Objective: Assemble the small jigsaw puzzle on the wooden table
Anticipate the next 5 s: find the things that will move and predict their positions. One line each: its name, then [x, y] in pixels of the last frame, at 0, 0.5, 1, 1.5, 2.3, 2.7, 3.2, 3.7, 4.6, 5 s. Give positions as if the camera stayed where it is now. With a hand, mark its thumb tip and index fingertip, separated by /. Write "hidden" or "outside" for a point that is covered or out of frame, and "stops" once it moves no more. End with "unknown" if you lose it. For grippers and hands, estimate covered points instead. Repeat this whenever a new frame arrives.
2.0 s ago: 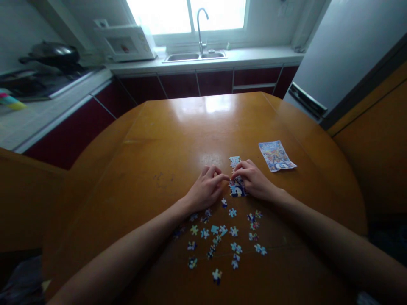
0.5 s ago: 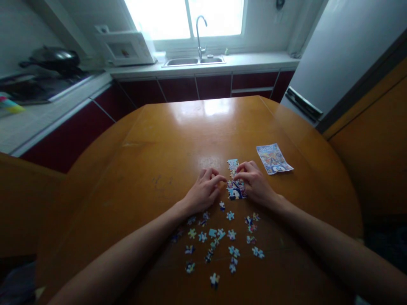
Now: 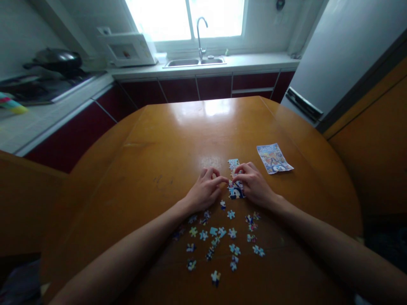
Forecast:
dark blue patterned jigsaw piece: [211, 252] [211, 252] [211, 252] [211, 252] [211, 252] [211, 252] [209, 255] [230, 181] stops
left hand: [219, 186]/[229, 183] [221, 186]/[231, 185] [221, 185]/[230, 185] [221, 185]/[230, 183] [212, 173]/[219, 167] [211, 171]/[217, 168] [213, 171]/[218, 169] [215, 177]/[221, 175] [219, 186]/[231, 181] [218, 186]/[230, 181]
right hand: [239, 179]/[232, 185] [239, 182]/[231, 187] [240, 182]/[231, 187] [240, 181]/[231, 186] [254, 165]/[245, 169] [217, 240]/[215, 241] [211, 254]/[218, 253] [231, 184]/[230, 183] [235, 180]/[231, 182] [235, 180]/[230, 182]

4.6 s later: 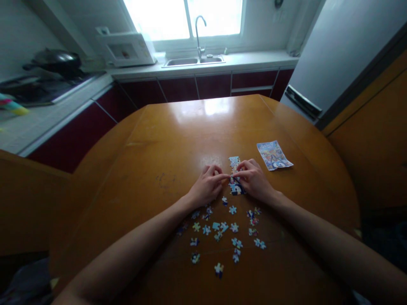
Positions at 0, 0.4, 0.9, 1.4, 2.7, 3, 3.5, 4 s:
right hand: [236, 177]/[232, 178] [236, 176]/[232, 179] [237, 176]/[232, 178] [237, 176]/[232, 179] [239, 175]/[232, 178] [240, 176]/[232, 178] [246, 182]/[239, 184] [263, 209]/[258, 214]

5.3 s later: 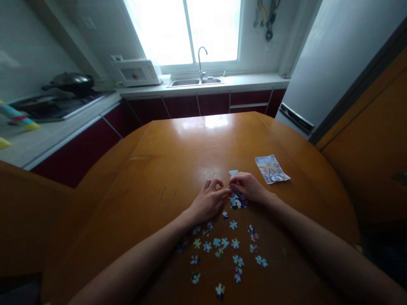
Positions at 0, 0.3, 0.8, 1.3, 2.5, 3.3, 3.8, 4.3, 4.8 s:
left hand: [220, 199]/[233, 193] [221, 198]/[233, 192] [221, 198]/[233, 193] [221, 198]/[232, 192] [226, 193]/[231, 189] [211, 183]/[217, 181] stops
right hand: [232, 185]/[229, 187] [231, 185]/[229, 187] [230, 184]/[230, 187] [230, 183]/[229, 187] [240, 180]/[232, 185] [250, 174]/[243, 175] [248, 174]/[242, 176] stops

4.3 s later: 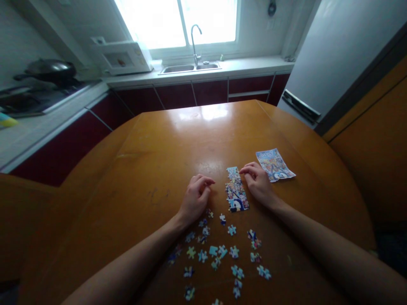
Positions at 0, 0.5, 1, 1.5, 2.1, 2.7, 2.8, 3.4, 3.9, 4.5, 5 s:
pink and purple jigsaw piece: [256, 243] [256, 243] [256, 243] [256, 243] [256, 243] [256, 244] [256, 243] [248, 207] [228, 180] stops
left hand: [207, 186]/[214, 185] [206, 183]/[212, 183] [216, 197]/[217, 195] [210, 217]/[212, 212] [212, 206]/[213, 205] [214, 206]/[212, 211] [213, 205]/[212, 210] [216, 187]/[219, 189] [218, 184]/[225, 181] [218, 187]/[229, 184] [218, 188]/[229, 184]
right hand: [245, 173]/[239, 175] [246, 173]/[240, 175] [247, 174]/[241, 176] [246, 174]/[240, 176] [245, 174]/[239, 175] [263, 245]/[262, 247] [262, 246]/[261, 248] [250, 210]/[252, 211] [230, 181]/[230, 181] [238, 178]/[229, 182] [237, 179]/[228, 184]

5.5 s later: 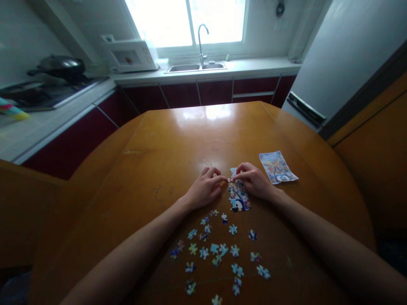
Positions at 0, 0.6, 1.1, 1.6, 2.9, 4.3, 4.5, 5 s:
light blue jigsaw piece: [233, 229] [233, 229] [233, 229] [233, 229] [233, 229] [234, 228] [233, 227] [232, 180]
right hand: [240, 178]/[231, 182] [238, 181]/[230, 185] [243, 173]/[235, 178] [244, 171]/[237, 177] [243, 171]/[235, 174] [241, 226]/[239, 228] [240, 227]/[240, 229] [235, 181]/[235, 180]

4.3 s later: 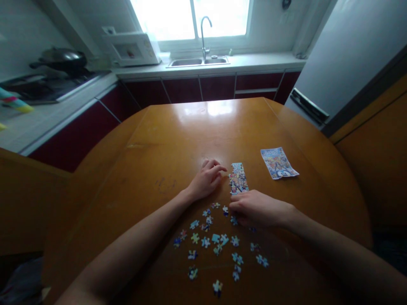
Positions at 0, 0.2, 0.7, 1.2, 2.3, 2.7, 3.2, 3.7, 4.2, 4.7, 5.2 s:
light blue jigsaw piece: [234, 219] [233, 218] [233, 174] stops
right hand: [242, 217]/[240, 220] [240, 219]/[240, 220] [236, 175]/[236, 175] [242, 170]/[236, 171] [240, 170]/[231, 170] [246, 164]/[237, 164] [252, 161]/[244, 160] [247, 163]/[239, 163] stops

